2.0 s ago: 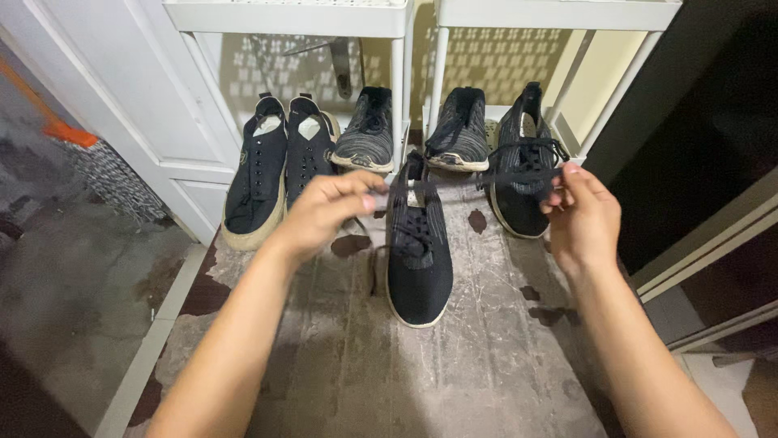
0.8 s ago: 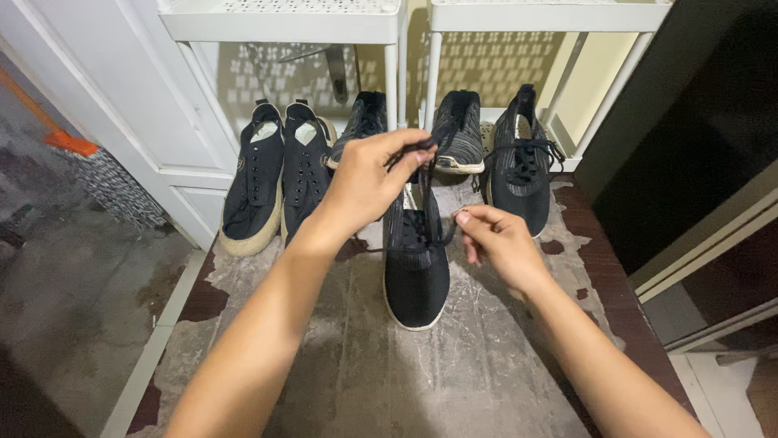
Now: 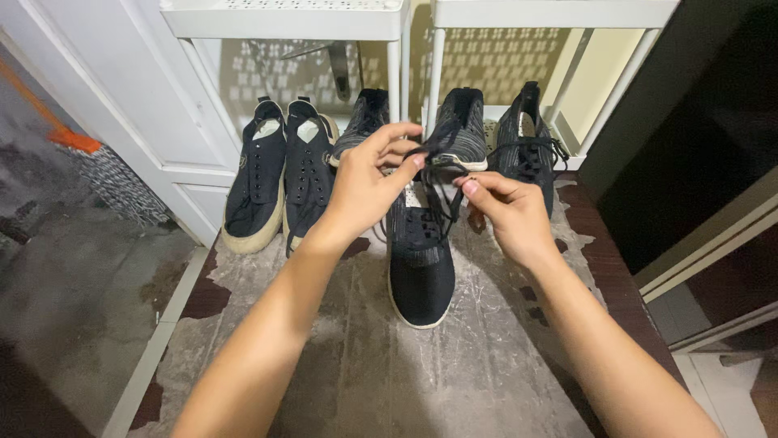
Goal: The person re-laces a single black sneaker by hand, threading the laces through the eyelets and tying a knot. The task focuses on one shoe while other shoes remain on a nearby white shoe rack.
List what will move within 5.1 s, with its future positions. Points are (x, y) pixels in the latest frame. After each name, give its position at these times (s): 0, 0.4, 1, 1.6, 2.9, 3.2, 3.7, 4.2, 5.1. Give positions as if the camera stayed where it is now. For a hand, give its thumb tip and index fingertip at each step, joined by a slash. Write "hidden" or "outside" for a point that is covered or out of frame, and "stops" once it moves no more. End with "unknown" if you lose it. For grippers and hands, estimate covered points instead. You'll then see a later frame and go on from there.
black shoelace: (432, 195) (418, 193) (398, 183) (400, 178) (414, 248) (414, 248) (416, 251) (416, 248) (418, 239)
left hand: (418, 162)/(418, 131) (390, 145)/(391, 121) (394, 115)/(402, 82) (390, 93)/(393, 64) (387, 185)/(400, 191) (275, 169)/(270, 168) (357, 225)/(348, 207) (399, 262)/(390, 256) (404, 242)/(411, 232)
right hand: (467, 186)/(458, 187) (503, 175)/(496, 173) (580, 173)/(572, 176) (558, 186)/(551, 192) (527, 168)/(519, 171) (667, 151)/(656, 153) (521, 178)/(516, 175) (453, 257)/(458, 257) (477, 205)/(479, 201)

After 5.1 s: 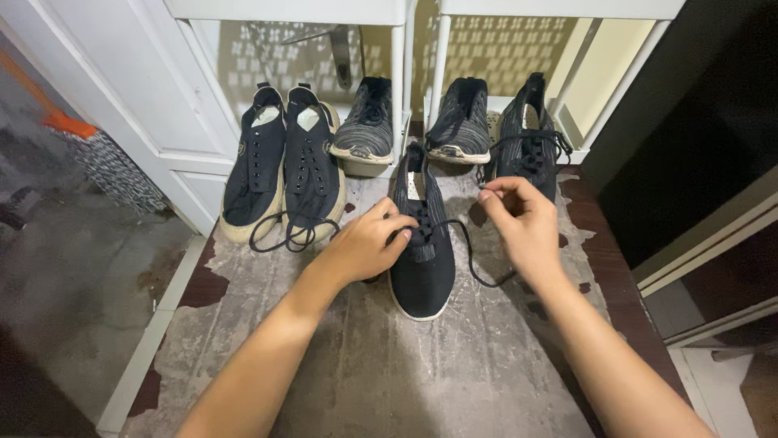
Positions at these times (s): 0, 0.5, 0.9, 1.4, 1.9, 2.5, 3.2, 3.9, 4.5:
black shoelace: (422, 231) (418, 233) (415, 236) (414, 235) (413, 236) (414, 234) (406, 232) stops
left hand: (407, 234)/(414, 224) (404, 235)/(408, 226) (403, 231)/(404, 227) (402, 227)/(402, 226) (402, 228)/(403, 226) (403, 229)/(406, 225) (388, 212)/(393, 213) (372, 211)/(365, 193) (321, 171)/(323, 179)
right hand: (483, 198)/(485, 193) (435, 237)/(440, 230) (425, 247)/(430, 241) (419, 254)/(426, 252) (418, 253)/(426, 252) (415, 249)/(419, 245) (419, 253)/(420, 236) (485, 207)/(489, 201) (480, 214)/(479, 210)

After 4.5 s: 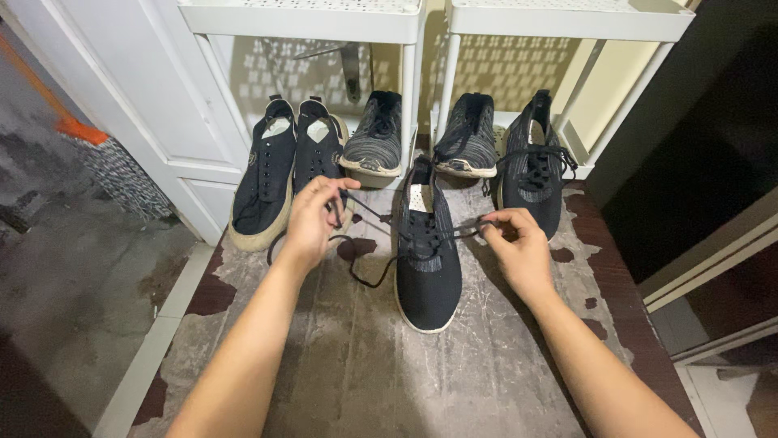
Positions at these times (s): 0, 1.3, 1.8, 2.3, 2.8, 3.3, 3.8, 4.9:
black shoelace: (417, 241) (412, 242) (388, 233) (384, 229) (384, 230) (375, 228) (408, 239) (373, 227)
left hand: (332, 183)/(333, 192) (343, 187)/(343, 201) (300, 168)/(302, 181) (266, 156)/(270, 172) (266, 157)/(267, 174) (358, 212)/(357, 206) (395, 242)/(395, 247) (301, 175)/(310, 184)
right hand: (486, 228)/(485, 223) (450, 247)/(454, 232) (436, 270)/(443, 236) (436, 270)/(437, 251) (439, 269)/(441, 255) (401, 287)/(389, 258) (422, 230)/(426, 227) (450, 234)/(449, 208)

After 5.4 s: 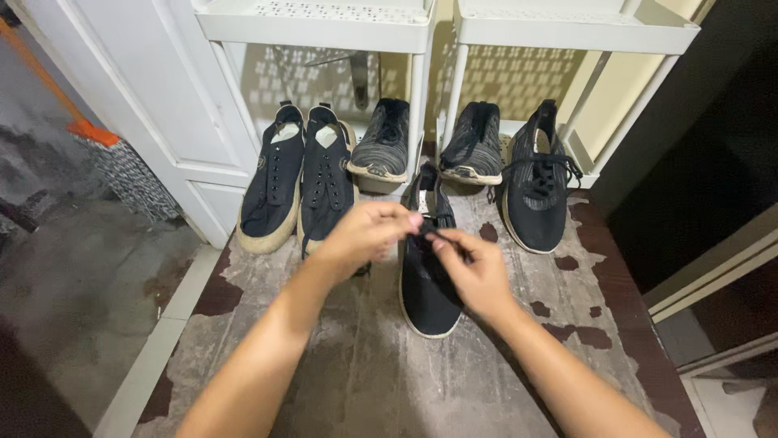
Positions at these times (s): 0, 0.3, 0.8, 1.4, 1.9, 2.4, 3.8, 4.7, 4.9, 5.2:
black shoelace: (425, 231) (416, 219) (399, 227) (425, 244) (422, 252) (436, 246) stops
left hand: (415, 219)/(416, 232) (359, 167)/(362, 181) (302, 143)/(314, 141) (410, 204)/(414, 197) (427, 229)/(432, 222) (439, 239)/(433, 235) (438, 249)/(432, 249) (443, 253)/(434, 256) (445, 252)/(437, 254) (446, 254)/(440, 251)
right hand: (440, 245)/(435, 235) (462, 230)/(456, 221) (470, 265)/(452, 277) (466, 239)/(460, 234) (458, 314)/(441, 313) (460, 243)/(457, 235) (454, 244)/(454, 244) stops

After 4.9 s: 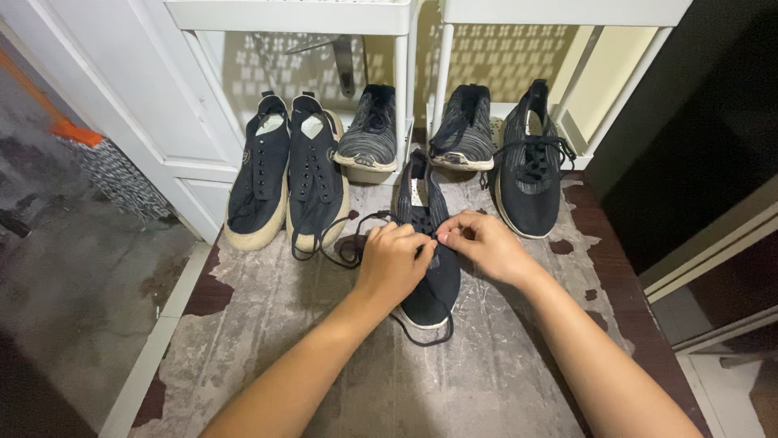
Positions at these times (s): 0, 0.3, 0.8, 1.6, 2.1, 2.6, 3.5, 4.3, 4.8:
left hand: (434, 245)/(426, 247) (436, 246)/(429, 243) (436, 247)/(430, 239) (426, 270)/(425, 259) (393, 220)/(398, 223) (390, 197)/(403, 209) (420, 250)/(418, 224) (427, 265)/(418, 243) (423, 260)/(417, 242)
right hand: (443, 238)/(442, 236) (442, 235)/(440, 231) (468, 208)/(464, 213) (563, 180)/(558, 181) (570, 174)/(562, 174) (457, 235)/(461, 225) (537, 180)/(545, 188) (470, 216)/(470, 209) (502, 195)/(503, 193)

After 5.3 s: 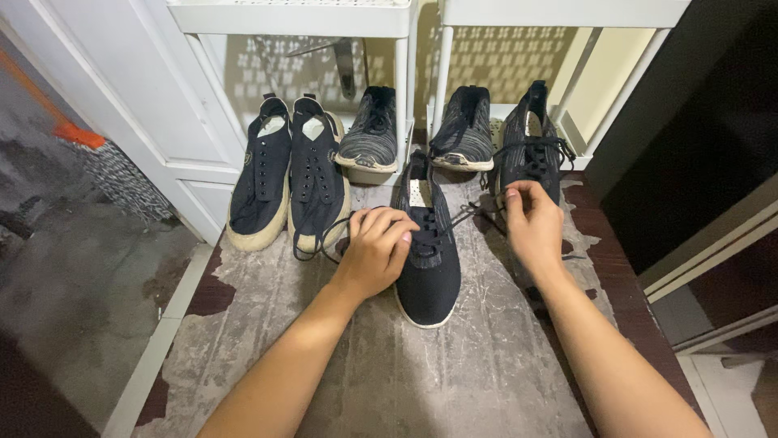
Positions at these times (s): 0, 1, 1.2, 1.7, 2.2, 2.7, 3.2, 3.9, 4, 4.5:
black shoelace: (429, 232) (423, 234) (423, 234) (422, 234) (424, 235) (424, 236) (437, 242) (430, 228) (430, 228) (442, 243)
left hand: (405, 235)/(412, 230) (387, 223)/(389, 221) (386, 223)/(387, 221) (385, 223)/(385, 223) (397, 232)/(399, 222) (393, 220)/(396, 213) (434, 250)/(433, 235) (408, 229)/(410, 224) (410, 227)/(413, 218) (430, 251)/(443, 235)
right hand: (511, 191)/(510, 188) (467, 223)/(466, 219) (470, 220)/(469, 216) (475, 217)/(474, 214) (486, 217)/(485, 212) (497, 198)/(490, 198) (446, 248)/(446, 251) (445, 236)/(461, 246) (445, 236)/(455, 246) (444, 271)/(450, 266)

